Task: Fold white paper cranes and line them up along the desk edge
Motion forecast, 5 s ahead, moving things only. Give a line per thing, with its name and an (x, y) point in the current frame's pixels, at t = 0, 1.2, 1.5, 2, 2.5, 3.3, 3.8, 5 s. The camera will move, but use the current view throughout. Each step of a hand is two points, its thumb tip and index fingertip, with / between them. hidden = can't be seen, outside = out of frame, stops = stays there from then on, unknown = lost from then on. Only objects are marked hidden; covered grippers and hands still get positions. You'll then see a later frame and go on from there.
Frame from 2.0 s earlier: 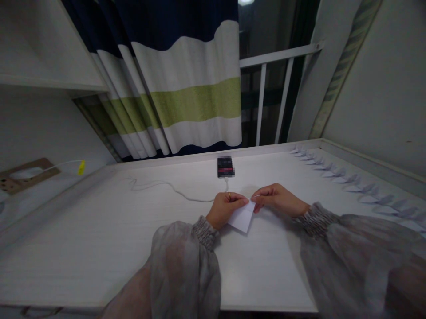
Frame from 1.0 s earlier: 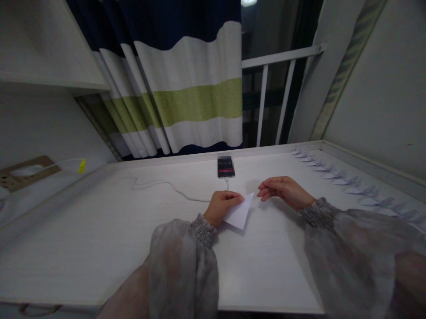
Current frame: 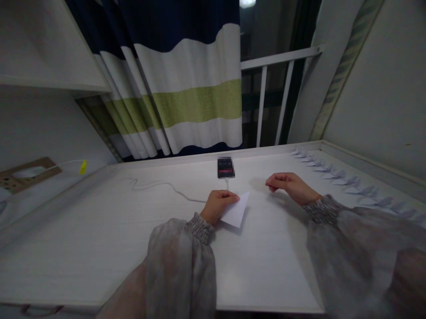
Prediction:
folded white origami paper: (236, 211) (246, 193) (244, 199) (252, 207) (250, 207) (246, 204) stops
left hand: (242, 200)/(239, 201) (243, 192)/(244, 196) (242, 193)/(241, 197) (249, 201)/(248, 203) (245, 198)/(244, 204) (240, 195)/(239, 199) (240, 191)/(241, 196) (244, 194)/(242, 196)
right hand: (263, 182)/(266, 187) (250, 207)/(247, 211) (248, 203)/(243, 189) (250, 195)/(253, 195) (251, 198)/(249, 196) (255, 199)/(248, 203) (255, 198)/(247, 203) (255, 198)/(245, 199)

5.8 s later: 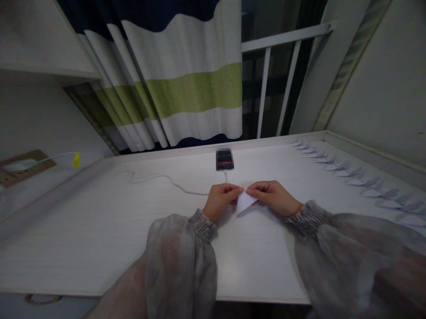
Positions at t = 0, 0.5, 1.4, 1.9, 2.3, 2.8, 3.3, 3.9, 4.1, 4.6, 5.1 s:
folded white origami paper: (245, 201) (245, 201) (245, 201) (242, 198) (243, 197) (242, 194) (241, 192) (241, 192) (242, 191) (243, 192) (244, 207)
left hand: (245, 189)/(243, 192) (248, 191)/(243, 193) (244, 186)/(241, 196) (244, 189)/(240, 191) (244, 189)/(241, 190) (241, 187)/(238, 187) (240, 186)/(237, 187) (239, 186)/(237, 185) (239, 186)/(236, 185) (240, 187)/(238, 187) (248, 195)/(246, 199)
right hand: (247, 192)/(246, 197) (247, 191)/(247, 197) (245, 195)/(247, 199) (247, 191)/(245, 196) (248, 190)/(246, 195) (248, 190)/(248, 191) (247, 188)/(248, 189) (250, 186)/(251, 187) (251, 186)/(254, 188) (254, 177)/(252, 185) (246, 196)/(250, 203)

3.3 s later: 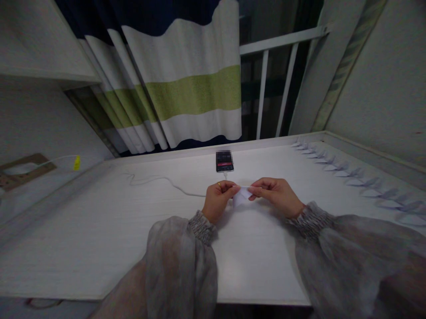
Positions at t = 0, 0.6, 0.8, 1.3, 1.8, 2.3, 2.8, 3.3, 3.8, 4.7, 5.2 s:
folded white origami paper: (242, 194) (242, 193) (242, 193) (243, 194) (245, 209) (230, 190) (239, 190) (243, 186) (246, 184) (243, 196) (245, 200)
left hand: (240, 188)/(238, 189) (239, 187)/(237, 187) (240, 187)/(236, 187) (241, 189)/(238, 189) (248, 196)/(247, 201) (228, 182)/(226, 186) (237, 182)/(234, 186) (246, 190)/(236, 181) (249, 198)/(239, 184) (242, 186)/(240, 187) (244, 190)/(243, 193)
right hand: (248, 190)/(249, 191) (250, 187)/(251, 189) (251, 188)/(254, 189) (254, 179)/(252, 187) (246, 198)/(251, 205) (256, 184)/(261, 191) (241, 191)/(246, 198) (246, 186)/(252, 195) (248, 184)/(253, 191) (243, 194)/(250, 200) (249, 185)/(253, 194)

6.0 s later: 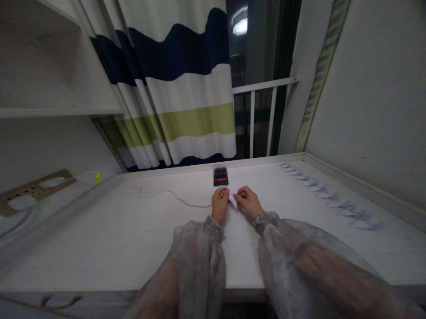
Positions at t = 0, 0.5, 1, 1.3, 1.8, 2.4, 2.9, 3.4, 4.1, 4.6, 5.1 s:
folded white origami paper: (232, 198) (232, 190) (231, 189) (231, 190) (232, 191) (236, 193) stops
left hand: (230, 189)/(229, 190) (234, 193)/(230, 189) (234, 189)/(231, 189) (233, 189)/(231, 189) (233, 189)/(231, 189) (237, 193)/(235, 192) stops

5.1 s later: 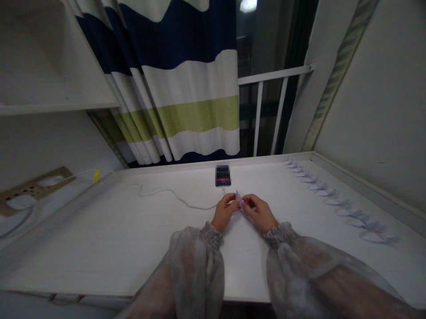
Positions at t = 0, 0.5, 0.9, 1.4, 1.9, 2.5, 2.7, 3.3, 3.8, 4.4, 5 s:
folded white origami paper: (240, 201) (244, 200) (247, 203) (246, 210) (246, 211) (242, 212) (242, 212) (242, 214) (243, 215) (235, 209) (241, 216)
left hand: (241, 200)/(239, 197) (245, 204)/(243, 197) (242, 200)/(241, 193) (244, 202)/(245, 204) (243, 202)/(242, 203) (243, 202)/(240, 205) (242, 203)/(240, 205) (240, 202)/(239, 207) (242, 204)/(239, 207) (234, 202)/(233, 204) (240, 198)/(239, 209)
right hand: (242, 203)/(242, 202) (244, 204)/(242, 199) (248, 206)/(242, 202) (247, 206)/(242, 203) (243, 205)/(242, 204) (241, 205)/(241, 206) (242, 205)/(243, 206) (242, 205)/(243, 208) (243, 206)/(245, 209) (249, 201)/(251, 205) (242, 208)/(246, 211)

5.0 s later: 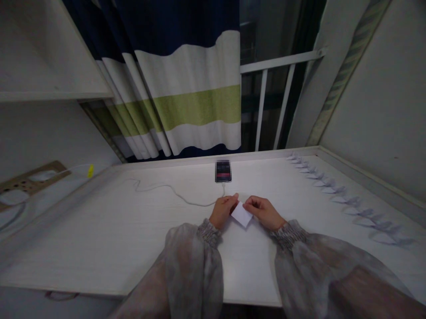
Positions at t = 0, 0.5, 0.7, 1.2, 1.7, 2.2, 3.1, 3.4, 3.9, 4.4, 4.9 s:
folded white origami paper: (242, 214) (248, 218) (248, 215) (248, 210) (241, 198) (246, 197) (245, 202) (241, 205) (241, 215) stops
left hand: (241, 196)/(239, 207) (251, 213)/(247, 211) (251, 218)/(246, 210) (251, 225)/(246, 215) (249, 211)/(237, 194) (241, 200)/(244, 195) (245, 207)/(245, 197) (239, 212)/(241, 207) (241, 220)/(242, 218) (243, 221)/(242, 215) (244, 224)/(242, 215)
right hand: (243, 206)/(248, 209) (243, 205)/(246, 208) (245, 202)/(247, 206) (246, 199)/(249, 203) (244, 202)/(251, 207) (250, 199)/(251, 190) (249, 201)/(249, 198) (244, 208)/(246, 206) (246, 215)/(241, 216) (246, 223)/(238, 216) (245, 224)/(240, 221)

